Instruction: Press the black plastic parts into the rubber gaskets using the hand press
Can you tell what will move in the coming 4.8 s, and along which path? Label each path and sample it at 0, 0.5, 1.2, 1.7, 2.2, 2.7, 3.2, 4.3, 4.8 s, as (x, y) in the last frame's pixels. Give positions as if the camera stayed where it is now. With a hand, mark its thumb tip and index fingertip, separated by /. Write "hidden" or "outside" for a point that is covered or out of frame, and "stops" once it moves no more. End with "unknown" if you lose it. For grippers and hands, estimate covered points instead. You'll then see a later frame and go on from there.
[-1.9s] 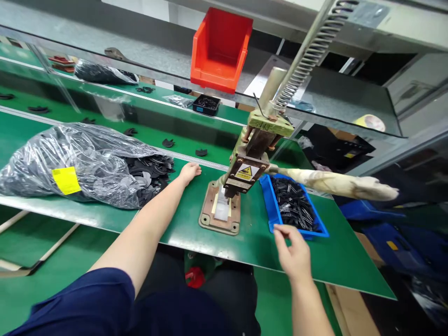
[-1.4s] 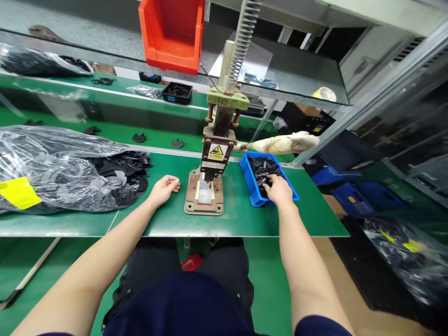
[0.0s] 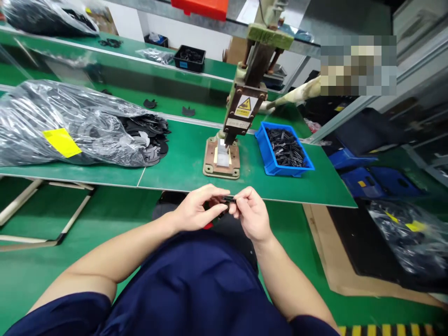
tape-wrapped press lever: (315, 88) (315, 88) (321, 86) (286, 126) (273, 137) stops
small black plastic clip: (228, 199) (222, 223) (224, 150) stops
black crescent rubber gasket: hidden hidden hidden hidden hidden (167, 143) (179, 146) (207, 144) (215, 152)
left hand: (223, 208)/(230, 194) (224, 224)/(219, 222) (222, 151)/(222, 152) (222, 151)/(223, 152) (221, 151)/(220, 148) (171, 148)/(164, 143) (176, 147)/(174, 144) (210, 148)/(209, 143) (223, 143)/(214, 148)
right hand: (238, 197)/(237, 199) (226, 221)/(225, 217) (331, 113)/(368, 55) (282, 142)/(284, 152) (265, 163)/(267, 170) (265, 163)/(267, 169) stops

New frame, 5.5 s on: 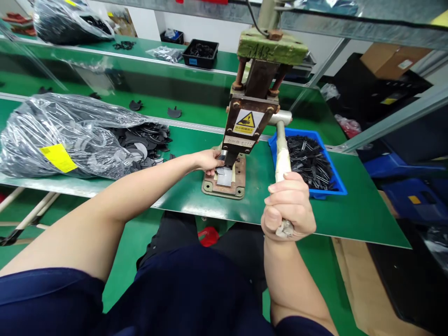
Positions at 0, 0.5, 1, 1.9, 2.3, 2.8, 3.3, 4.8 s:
tape-wrapped press lever: (283, 163) (282, 162) (279, 159) (275, 162) (277, 161) (278, 161) (279, 162) (385, 98)
small black plastic clip: (225, 165) (225, 165) (225, 165) (225, 165) hidden hidden hidden (226, 193)
black crescent rubber gasket: (221, 165) (225, 167) (225, 167) (225, 167) (225, 167) (225, 167) (225, 167) (230, 192)
black crescent rubber gasket: hidden hidden (174, 158) (211, 157) (219, 159) (219, 159) (219, 162) (217, 186)
left hand: (229, 168)/(226, 162) (201, 164)/(202, 163) (174, 164)/(172, 155) (211, 159)/(202, 157) (221, 162)/(215, 163) (222, 162)/(212, 162) (224, 163)/(213, 162) (222, 192)/(211, 192)
right hand: (271, 207)/(270, 210) (269, 207)/(271, 211) (267, 205)/(270, 209) (268, 204)/(271, 210) (268, 205)/(271, 209) (269, 206)/(271, 210) (269, 206)/(271, 209) (221, 197)/(224, 193)

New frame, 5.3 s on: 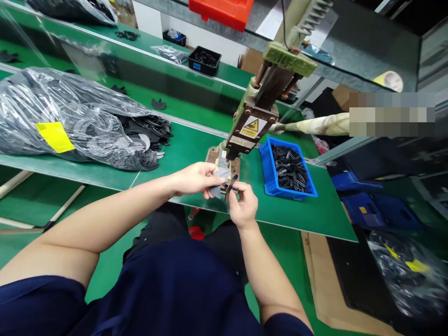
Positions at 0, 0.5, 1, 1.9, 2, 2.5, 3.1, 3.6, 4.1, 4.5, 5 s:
tape-wrapped press lever: (343, 124) (343, 124) (343, 124) (343, 124) (343, 124) (343, 124) (343, 124) (343, 124) (343, 124) (340, 124) (296, 149)
black crescent rubber gasket: (230, 187) (230, 183) (200, 154) (209, 120) stops
black crescent rubber gasket: (218, 181) (225, 192) (200, 148) (210, 118) stops
small black plastic clip: hidden hidden hidden hidden hidden (303, 168) (229, 190) (226, 201) (220, 169) (224, 163) (226, 162)
left hand: (231, 183)/(219, 184) (227, 185)/(216, 187) (204, 149)/(195, 153) (206, 156)/(201, 154) (206, 159)/(201, 157) (207, 158)/(202, 159) (215, 195)/(215, 184) (219, 207)/(224, 200) (215, 172)/(217, 171) (218, 165)/(221, 165) (220, 163)/(225, 165)
right hand: (229, 193)/(229, 188) (229, 197)/(228, 190) (249, 192)/(251, 184) (281, 183)/(281, 179) (291, 176)/(292, 173) (297, 168)/(298, 168) (236, 200)/(239, 196) (228, 207)/(229, 204) (255, 184)/(260, 174) outside/(384, 83) (301, 168)/(298, 182)

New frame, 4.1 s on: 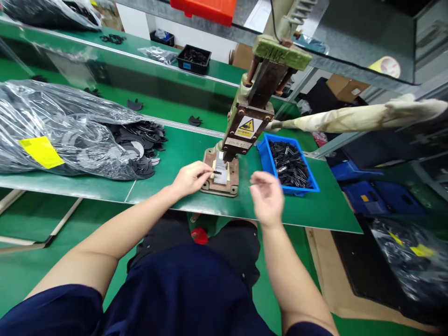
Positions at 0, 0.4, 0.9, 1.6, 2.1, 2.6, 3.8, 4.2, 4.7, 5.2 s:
tape-wrapped press lever: (354, 119) (343, 121) (295, 149) (276, 161) stops
small black plastic clip: (217, 174) (221, 166) stops
black crescent rubber gasket: hidden hidden hidden hidden (160, 139) (178, 152) (218, 163) (217, 165) (221, 167) (221, 167)
left hand: (212, 175)/(215, 174) (215, 167)/(219, 167) (217, 165)/(222, 166) (154, 141)/(154, 131) (163, 148)/(163, 143) (176, 153)/(176, 152) (225, 165)/(221, 159) (227, 166)/(222, 162) (187, 148)/(181, 142) (194, 154)/(192, 151)
right hand: (255, 186)/(259, 174) outside/(393, 72) (302, 171)/(300, 184) (265, 196)/(267, 202) stops

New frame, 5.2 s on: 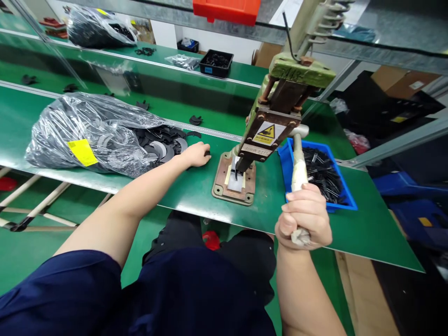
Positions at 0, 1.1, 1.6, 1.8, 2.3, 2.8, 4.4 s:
tape-wrapped press lever: (300, 174) (297, 174) (297, 174) (296, 173) (297, 173) (295, 173) (380, 127)
black crescent rubber gasket: (207, 153) (226, 166) (229, 166) (227, 167) (228, 166) (229, 165) (224, 171)
left hand: (210, 158)/(207, 155) (235, 167)/(226, 168) (236, 169)/(225, 168) (237, 170)/(230, 170) stops
right hand: (284, 215)/(287, 219) (285, 214)/(288, 218) (285, 214)/(289, 221) (285, 215)/(286, 219) (286, 215)/(287, 219) (286, 215)/(287, 221) (339, 154)/(354, 139)

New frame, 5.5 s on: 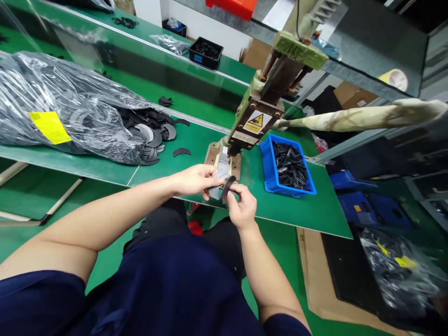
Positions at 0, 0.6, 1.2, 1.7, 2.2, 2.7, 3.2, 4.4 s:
black crescent rubber gasket: (227, 189) (227, 185) (204, 152) (205, 112) stops
black crescent rubber gasket: (218, 184) (220, 193) (202, 146) (205, 110) stops
left hand: (229, 181)/(218, 182) (226, 184)/(212, 189) (208, 144)/(202, 149) unknown
right hand: (227, 194)/(227, 188) (224, 197)/(223, 195) (241, 194)/(241, 187) (258, 203)/(256, 199) (292, 178)/(293, 173) (284, 173)/(281, 166) (279, 171)/(284, 165) (305, 161)/(305, 162)

